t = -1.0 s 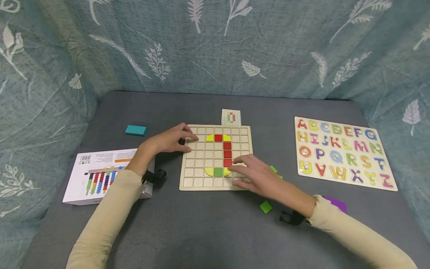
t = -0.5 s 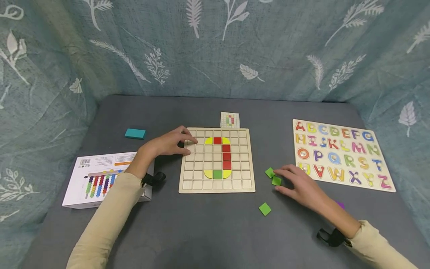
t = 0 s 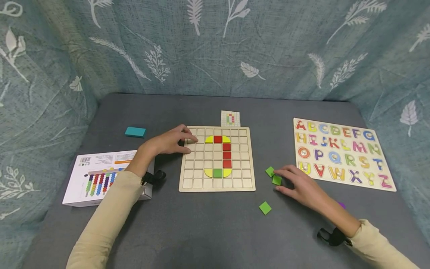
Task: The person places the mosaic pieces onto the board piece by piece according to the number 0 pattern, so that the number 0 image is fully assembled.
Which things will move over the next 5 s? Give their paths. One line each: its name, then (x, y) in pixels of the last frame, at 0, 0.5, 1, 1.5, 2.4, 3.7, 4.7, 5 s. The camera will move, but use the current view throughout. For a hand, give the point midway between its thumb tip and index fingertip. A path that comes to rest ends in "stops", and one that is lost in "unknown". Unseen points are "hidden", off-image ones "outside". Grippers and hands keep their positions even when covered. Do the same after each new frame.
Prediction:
green square mosaic tile: (277, 180) (277, 181) (276, 182) (276, 182) (274, 186) (208, 147) stops
right hand: (264, 179) (264, 185) (264, 185) (265, 189) (262, 187) (196, 149) (200, 152) (204, 152)

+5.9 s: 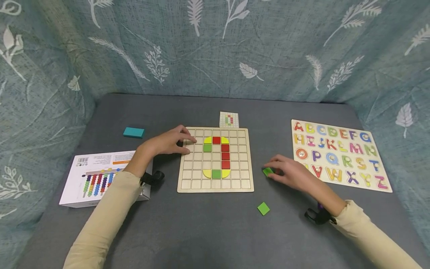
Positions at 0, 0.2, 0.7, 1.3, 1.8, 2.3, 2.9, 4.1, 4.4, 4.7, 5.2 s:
green square mosaic tile: (267, 172) (267, 172) (267, 172) (268, 172) (267, 172) (267, 173) (260, 166) (206, 157) stops
right hand: (256, 171) (257, 172) (256, 172) (253, 174) (253, 174) (253, 173) (247, 168) (196, 160) (197, 159) (208, 165) (245, 198)

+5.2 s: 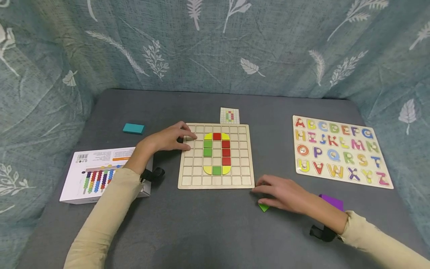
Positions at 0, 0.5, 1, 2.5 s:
green square mosaic tile: (264, 206) (264, 206) (263, 206) (220, 171)
right hand: (245, 195) (247, 197) (248, 202) (213, 175)

